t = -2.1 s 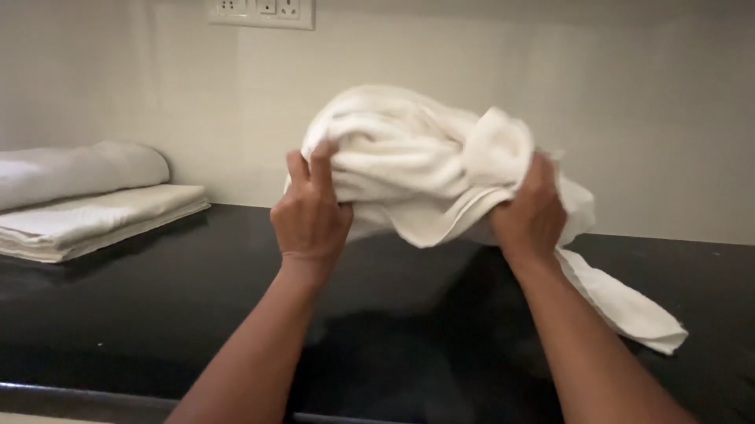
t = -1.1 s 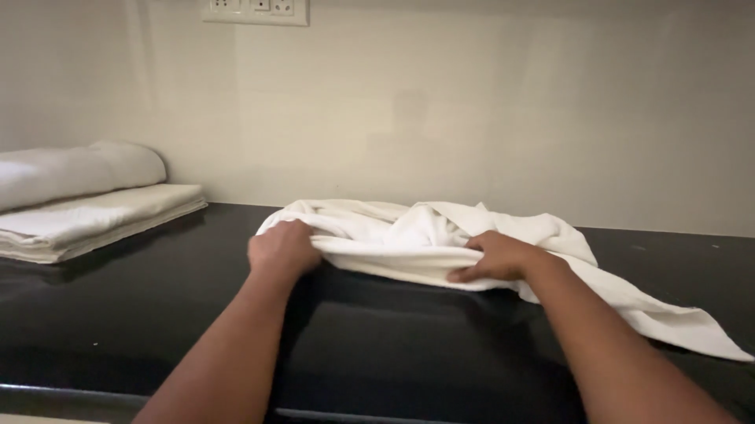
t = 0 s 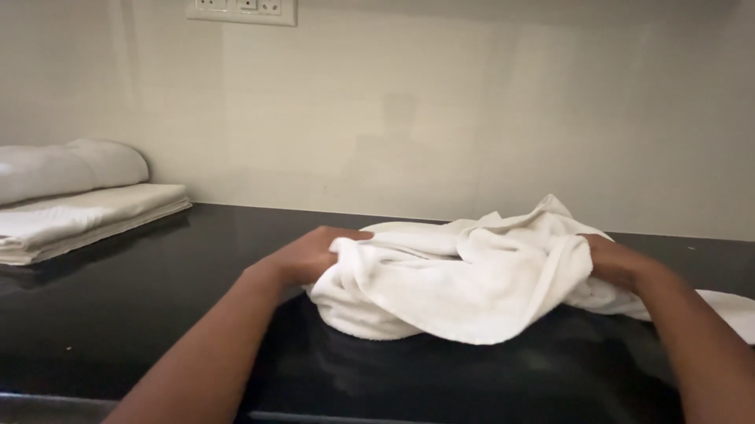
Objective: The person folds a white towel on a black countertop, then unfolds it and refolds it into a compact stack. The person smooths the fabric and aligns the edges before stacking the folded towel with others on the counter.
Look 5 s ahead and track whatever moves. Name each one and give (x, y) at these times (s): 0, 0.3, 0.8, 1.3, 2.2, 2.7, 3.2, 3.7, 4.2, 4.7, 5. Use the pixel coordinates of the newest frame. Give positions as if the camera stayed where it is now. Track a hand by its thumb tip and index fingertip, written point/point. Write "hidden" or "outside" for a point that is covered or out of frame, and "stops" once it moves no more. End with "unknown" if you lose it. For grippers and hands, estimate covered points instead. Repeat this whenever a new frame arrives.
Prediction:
white towel: (466, 280) (463, 282) (456, 218) (460, 264) (427, 271) (443, 261) (448, 268) (455, 285) (454, 286) (453, 293) (452, 293)
left hand: (364, 252)/(361, 238) (374, 288)/(385, 257) (315, 222)/(296, 214) (336, 217)/(321, 219) (288, 256)/(245, 232) (350, 266)/(315, 234) (292, 235)/(242, 231) (304, 226)/(269, 229) (317, 239)/(313, 217) (250, 262)/(229, 241) (363, 226)/(361, 220)
right hand: (600, 250)/(607, 240) (567, 257)/(572, 247) (587, 212)/(620, 208) (595, 208)/(583, 202) (571, 227)/(592, 242) (528, 249)/(571, 263) (524, 263)/(579, 272) (540, 236)/(591, 243) (550, 260)/(557, 234) (567, 227)/(582, 221) (519, 261)/(505, 253)

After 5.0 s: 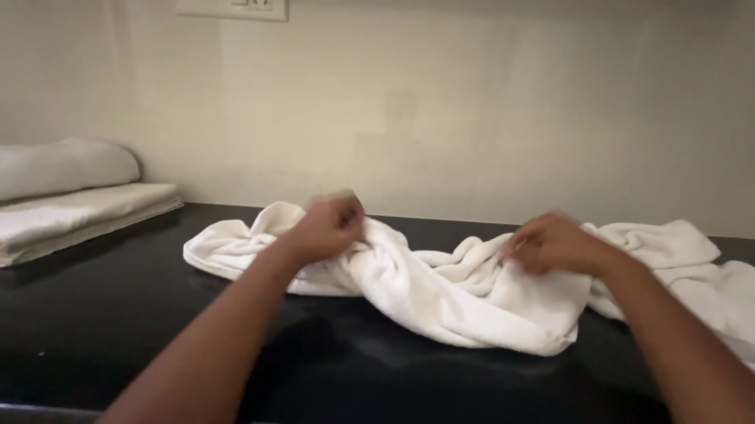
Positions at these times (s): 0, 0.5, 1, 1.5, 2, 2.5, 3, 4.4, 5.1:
white towel: (454, 294) (446, 264) (422, 291) (427, 243) (435, 259) (437, 257) (455, 246) (461, 256) (459, 259)
left hand: (360, 224)/(358, 218) (332, 226)/(302, 240) (285, 232)/(263, 225) (294, 165)/(275, 150) (369, 244)/(372, 230) (347, 278)/(378, 230) (367, 277)/(373, 251) (331, 265)/(327, 202) (323, 253)/(317, 235)
right hand: (524, 261)/(509, 253) (506, 285)/(491, 260) (522, 279)/(540, 267) (568, 193)/(591, 184) (510, 257)/(513, 253) (495, 288)/(497, 252) (544, 207)/(540, 197) (484, 270)/(491, 259) (477, 297)/(484, 277)

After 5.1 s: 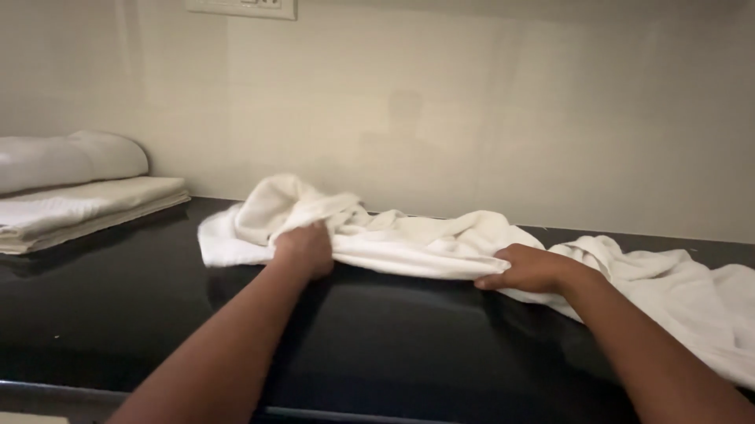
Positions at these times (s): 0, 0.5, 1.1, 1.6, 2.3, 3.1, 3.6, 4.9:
white towel: (460, 250) (462, 251) (458, 288) (450, 303) (441, 260) (438, 269) (431, 258) (432, 281)
left hand: (325, 242)/(319, 225) (377, 268)/(355, 245) (329, 230)/(346, 202) (311, 249)/(302, 226) (288, 215)/(272, 207) (344, 249)/(346, 241) (363, 264)/(348, 246) (312, 231)/(302, 221)
right hand: (477, 287)/(485, 268) (524, 235)/(516, 242) (496, 226)/(497, 217) (519, 287)/(503, 261) (491, 238)/(500, 217) (473, 269)/(478, 249) (474, 270)/(481, 251) (513, 240)/(520, 246)

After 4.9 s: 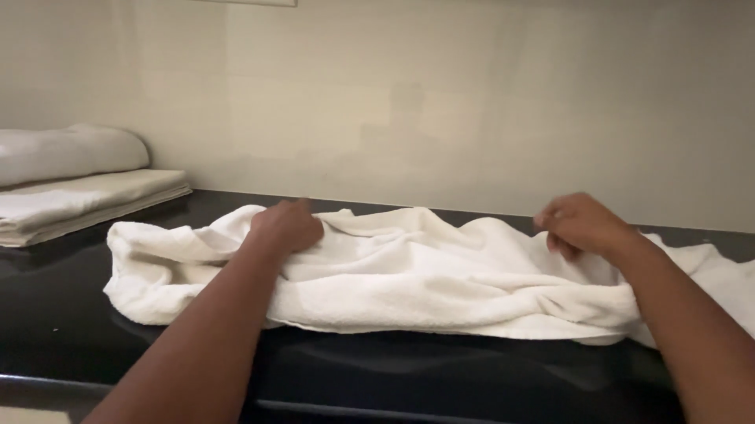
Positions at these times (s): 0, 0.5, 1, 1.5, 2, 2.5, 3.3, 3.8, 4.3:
white towel: (442, 280) (441, 286) (441, 245) (437, 271) (439, 286) (440, 293) (434, 308) (427, 302) (429, 302)
left hand: (315, 228)/(306, 217) (322, 244)/(321, 217) (319, 224)/(316, 168) (293, 234)/(274, 225) (343, 241)/(338, 225) (340, 236)/(348, 235) (332, 207)/(329, 216) (321, 170)/(315, 153) (317, 242)/(321, 221)
right hand: (531, 237)/(538, 244) (574, 274)/(547, 255) (543, 254)/(554, 201) (535, 258)/(575, 243) (471, 233)/(489, 231) (450, 269)/(448, 244) (480, 305)/(464, 253) (444, 256)/(462, 259) (484, 253)/(486, 246)

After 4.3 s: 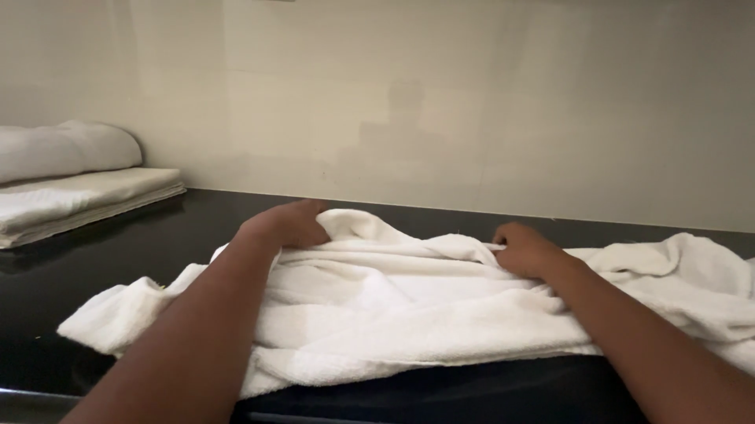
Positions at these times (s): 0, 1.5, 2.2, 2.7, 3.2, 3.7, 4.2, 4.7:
white towel: (436, 304) (430, 294) (424, 291) (413, 292) (414, 304) (407, 306) (403, 301) (398, 300)
left hand: (323, 241)/(326, 220) (230, 245)/(246, 226) (305, 261)/(289, 243) (213, 259)/(218, 245) (309, 369)/(329, 305) (244, 307)/(243, 293) (151, 389)/(129, 340) (94, 340)/(47, 389)
right hand: (492, 254)/(494, 246) (446, 272)/(458, 248) (424, 275)/(433, 251) (422, 280)/(437, 248) (419, 285)/(442, 253) (412, 283)/(439, 251) stops

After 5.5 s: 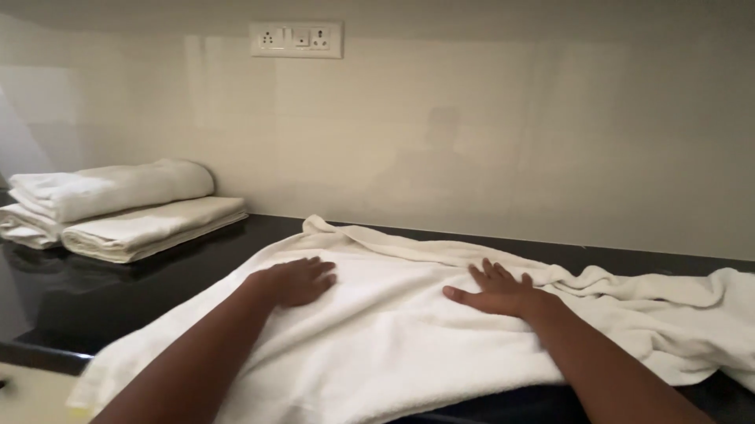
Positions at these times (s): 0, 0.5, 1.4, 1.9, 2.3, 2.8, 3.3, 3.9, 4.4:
white towel: (448, 330) (445, 318) (445, 318) (437, 315) (432, 306) (425, 305) (426, 303) (416, 293) (419, 295)
left hand: (333, 283)/(330, 271) (325, 275)/(314, 257) (330, 255)/(329, 246) (312, 267)/(304, 240) (321, 254)/(295, 251) (329, 248)/(325, 246) (330, 253)/(324, 240) (331, 240)/(326, 228) (389, 243)/(383, 237)
right hand: (449, 295)/(473, 266) (442, 256)/(468, 266) (465, 251)/(465, 248) (444, 266)/(464, 250) (468, 256)/(488, 262) (457, 256)/(459, 254) (449, 259)/(465, 246) (441, 247)/(462, 232) (441, 246)/(448, 246)

